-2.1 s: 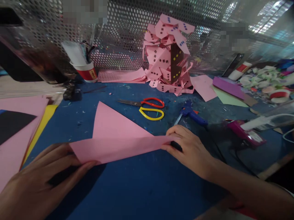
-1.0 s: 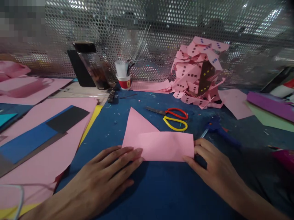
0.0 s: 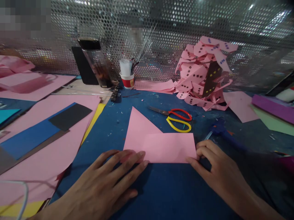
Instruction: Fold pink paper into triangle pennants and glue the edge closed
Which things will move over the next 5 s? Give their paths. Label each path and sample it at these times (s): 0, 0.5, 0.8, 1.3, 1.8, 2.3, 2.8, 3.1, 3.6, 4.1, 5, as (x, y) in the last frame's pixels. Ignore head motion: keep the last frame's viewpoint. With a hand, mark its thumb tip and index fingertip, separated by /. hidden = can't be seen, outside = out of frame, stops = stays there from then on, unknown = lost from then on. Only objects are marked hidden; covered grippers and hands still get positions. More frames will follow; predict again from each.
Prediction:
left hand: (134, 185)/(147, 164) (136, 187)/(147, 165) (135, 186)/(147, 164) (135, 185)/(147, 164) (137, 185)/(147, 164) (138, 184)/(149, 164) (137, 183)/(148, 162) (137, 184)/(149, 163) (145, 186)/(156, 165) (144, 190)/(156, 166) (147, 189)/(157, 165)
right hand: (189, 156)/(198, 162) (189, 156)/(199, 162) (189, 156)/(199, 161) (190, 156)/(198, 156) (191, 157)/(190, 156) (191, 156)/(190, 157) (191, 158)/(187, 156) (191, 161)/(183, 158) (185, 167)/(172, 161) (183, 168)/(172, 161) (167, 177)/(160, 166)

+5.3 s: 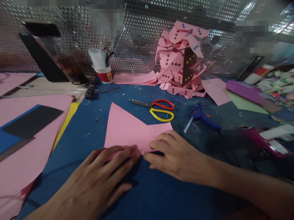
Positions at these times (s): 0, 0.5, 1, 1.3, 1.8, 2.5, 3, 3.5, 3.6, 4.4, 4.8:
left hand: (132, 181)/(140, 156) (130, 180)/(140, 156) (134, 167)/(143, 150) (142, 148)/(139, 153) (140, 150)/(142, 145) (135, 152)/(141, 146) (127, 152)/(134, 147) (122, 154)/(126, 151) (120, 154)/(124, 152) (106, 157)/(116, 156) (96, 159)/(113, 158)
right hand: (152, 164)/(147, 157) (156, 164)/(152, 155) (157, 148)/(156, 150) (159, 148)/(156, 146) (165, 149)/(158, 145) (173, 147)/(164, 143) (177, 147)/(166, 142) (177, 146)/(165, 142) (178, 146)/(166, 142) (179, 146)/(166, 142) (181, 146)/(165, 142)

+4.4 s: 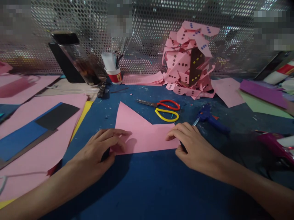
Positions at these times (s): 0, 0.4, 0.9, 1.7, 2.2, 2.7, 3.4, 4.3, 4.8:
left hand: (113, 150)/(122, 150) (105, 151)/(120, 152) (119, 151)/(134, 149) (128, 157)/(146, 151) (126, 157)/(144, 152) (122, 156)/(141, 152) (120, 155)/(135, 153) (112, 153)/(127, 155) (111, 153)/(125, 154)
right hand: (182, 146)/(169, 142) (184, 146)/(168, 142) (169, 148)/(159, 148) (165, 154)/(154, 153) (169, 155)/(161, 155) (169, 155)/(164, 155) (171, 154)/(168, 155) (174, 152)/(171, 155) (178, 146)/(175, 151)

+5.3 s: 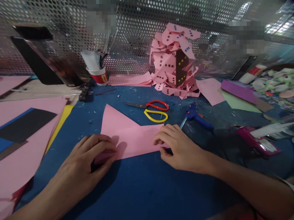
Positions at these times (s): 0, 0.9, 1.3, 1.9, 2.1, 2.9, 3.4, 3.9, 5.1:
left hand: (117, 157)/(116, 149) (103, 157)/(116, 143) (98, 159)/(115, 144) (95, 160)/(115, 144) (95, 160)/(114, 144) (111, 156)/(115, 132) (115, 161)/(117, 134) (113, 161)/(115, 135) (112, 127)/(114, 111)
right hand: (165, 148)/(157, 147) (172, 147)/(157, 147) (174, 146)/(156, 147) (174, 146)/(156, 146) (174, 147)/(156, 146) (170, 143)/(158, 145) (155, 145)/(149, 128) (158, 139)/(151, 132) (186, 132)/(178, 142)

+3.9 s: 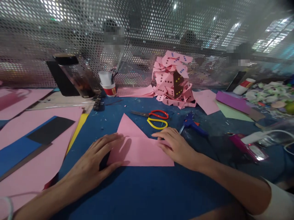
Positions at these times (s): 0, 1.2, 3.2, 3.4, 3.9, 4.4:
left hand: (121, 162)/(123, 139) (121, 132)/(123, 119) unknown
right hand: (159, 143)/(153, 137) (180, 137)/(174, 143) (162, 135)/(161, 134) (162, 137)/(159, 134) (162, 137)/(159, 135) (188, 118)/(189, 119)

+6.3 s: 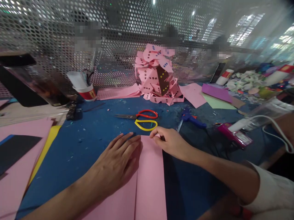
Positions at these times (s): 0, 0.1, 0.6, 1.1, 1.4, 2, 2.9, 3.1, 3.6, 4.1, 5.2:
left hand: (134, 156)/(143, 142) (134, 156)/(143, 142) (135, 157)/(143, 142) (131, 159)/(142, 145) (129, 163)/(139, 147) (129, 165)/(140, 149) (129, 164)/(140, 146) (129, 165)/(140, 147) (129, 165)/(140, 148) (129, 167)/(141, 153) (129, 172)/(140, 152)

